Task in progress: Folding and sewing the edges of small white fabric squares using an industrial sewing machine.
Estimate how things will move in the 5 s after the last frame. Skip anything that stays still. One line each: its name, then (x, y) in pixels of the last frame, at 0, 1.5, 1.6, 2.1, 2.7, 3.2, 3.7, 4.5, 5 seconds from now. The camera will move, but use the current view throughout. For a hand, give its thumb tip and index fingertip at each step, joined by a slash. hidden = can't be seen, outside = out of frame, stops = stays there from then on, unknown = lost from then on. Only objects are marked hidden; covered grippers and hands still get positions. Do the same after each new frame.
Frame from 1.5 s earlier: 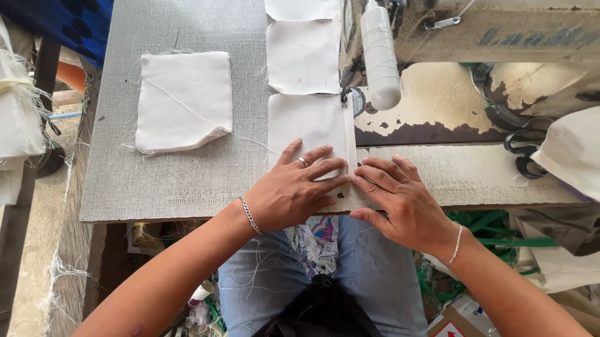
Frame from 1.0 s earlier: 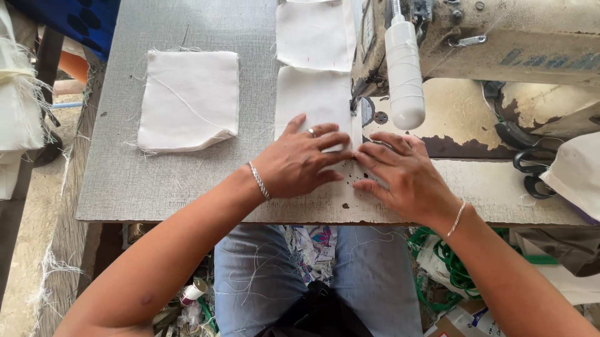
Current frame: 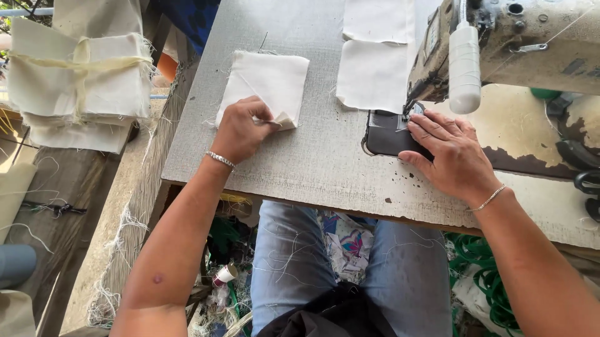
white fabric square: (265, 90) (362, 164) (363, 164) (363, 168) (361, 167) (357, 161) (362, 164) (366, 142) (369, 143)
left hand: (280, 127)/(270, 125) (339, 200)/(345, 199) (338, 199)/(343, 200) (338, 212)/(342, 211) (329, 194)/(334, 192) (366, 204)/(381, 201) (391, 193)/(405, 174) (390, 176)/(404, 160) (384, 206)/(400, 192)
right hand: (404, 156)/(409, 124) (386, 207)/(381, 195) (390, 206)/(385, 200) (386, 220)/(386, 212) (388, 202)/(408, 210) (417, 141)/(447, 145) (400, 160)/(403, 144) (405, 159)/(403, 146) (402, 212)/(403, 188)

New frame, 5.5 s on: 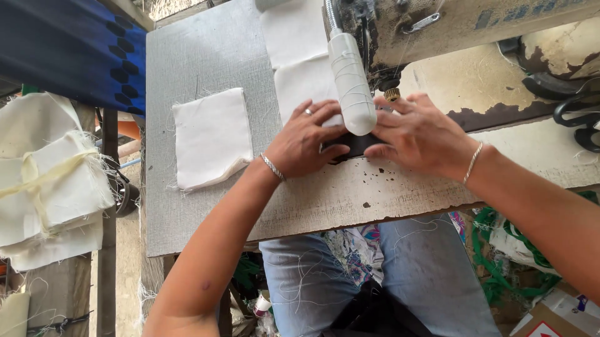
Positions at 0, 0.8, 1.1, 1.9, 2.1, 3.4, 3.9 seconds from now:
white fabric square: (213, 138) (210, 131) (212, 129) (298, 182) stops
left hand: (351, 149)/(352, 131) (235, 162)/(232, 161) (228, 155)/(220, 159) (305, 232)/(310, 227) (296, 231)/(304, 225) (296, 231)/(298, 224) (284, 227)/(290, 222)
right hand: (365, 155)/(372, 130) (365, 140)/(360, 109) (365, 138)/(361, 111) (347, 213)/(348, 211) (347, 205)/(350, 205) (347, 208)/(347, 206) (347, 203)/(351, 202)

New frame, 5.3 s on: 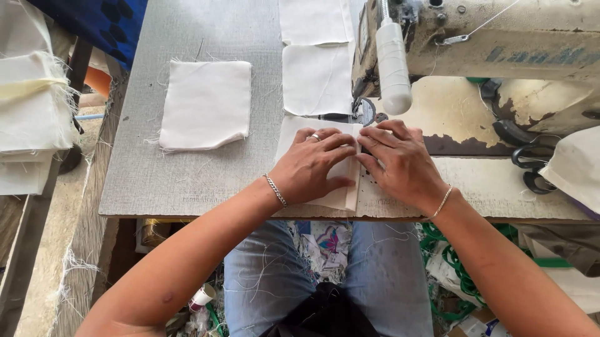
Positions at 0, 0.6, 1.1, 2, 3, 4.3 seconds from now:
white fabric square: (318, 161) (319, 158) (319, 148) (320, 115) (317, 76) (317, 76)
white fabric square: (207, 105) (207, 105) (207, 105) (207, 105) (210, 99) (308, 156)
left hand: (354, 184)/(356, 153) (361, 173)/(360, 140) (358, 166)/(362, 138) (351, 172)/(359, 156) (230, 142)/(229, 137) (316, 218)/(317, 205)
right hand: (358, 158)/(358, 142) (359, 147)/(358, 127) (359, 152)/(356, 134) (359, 177)/(359, 153) (361, 141)/(361, 117) (348, 195)/(342, 198)

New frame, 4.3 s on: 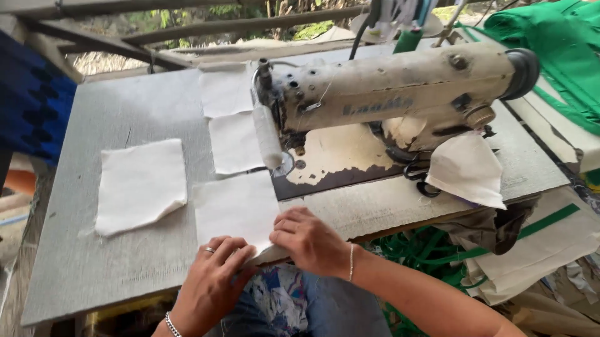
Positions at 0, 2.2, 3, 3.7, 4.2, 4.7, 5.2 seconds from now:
white fabric square: (237, 212) (253, 202) (251, 211) (261, 195) (258, 193) (258, 195) (247, 150)
left hand: (255, 266)/(253, 253) (226, 258)/(233, 241) (283, 237)/(284, 210) (299, 209)/(290, 178) (291, 222)/(297, 203) (289, 243)/(297, 225) (278, 193)/(286, 176)
right hand: (275, 238)/(272, 241) (300, 212)/(304, 212) (296, 175)/(302, 171) (290, 181)/(285, 168) (297, 218)/(293, 203) (301, 245)/(296, 223) (286, 199)/(289, 177)

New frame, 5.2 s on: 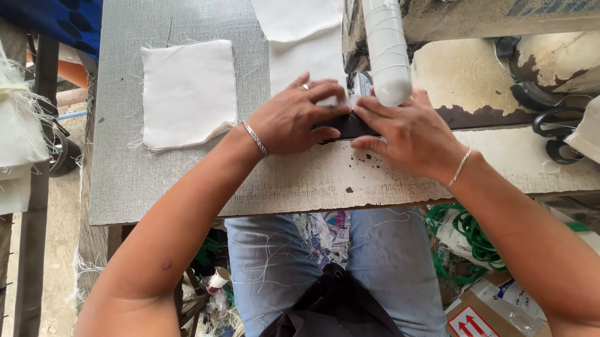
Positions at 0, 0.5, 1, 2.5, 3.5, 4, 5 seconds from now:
white fabric square: (307, 67) (301, 50) stops
white fabric square: (189, 95) (186, 90) (195, 85) (299, 148) (297, 153) (297, 151) (311, 140)
left hand: (340, 132)/(354, 111) (209, 148)/(205, 132) (208, 134)/(194, 131) (275, 202)/(286, 198) (268, 195)/(273, 189) (267, 196)/(286, 189) (342, 160)/(351, 132)
right hand: (351, 144)/(357, 112) (352, 135)/(353, 97) (353, 135)/(354, 98) (340, 190)/(338, 188) (340, 190)/(342, 188) (339, 182)/(340, 181) (352, 133)/(349, 114)

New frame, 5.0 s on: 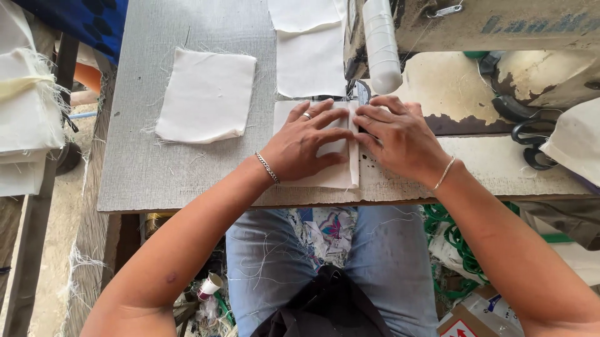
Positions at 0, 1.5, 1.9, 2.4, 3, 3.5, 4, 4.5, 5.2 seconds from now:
white fabric square: (316, 143) (316, 136) (317, 133) (317, 134) (317, 122) (307, 58) stops
white fabric square: (206, 96) (206, 96) (206, 96) (206, 96) (206, 96) (206, 96) (210, 91) (219, 88) (292, 151)
left hand: (345, 161)/(354, 135) (349, 156)/(356, 132) (343, 199)/(353, 176) (341, 205)/(353, 176) (340, 191)/(352, 170) (330, 132)/(341, 97) (224, 135)/(224, 127) (226, 132)/(207, 131) (309, 210)/(303, 188)
right hand: (356, 136)/(353, 119) (361, 170)/(356, 152) (359, 200)/(357, 175) (358, 207)/(358, 175) (355, 200)/(357, 166) (352, 140)/(373, 116) (353, 137)/(355, 104) (356, 136)/(357, 105) (336, 193)/(329, 187)

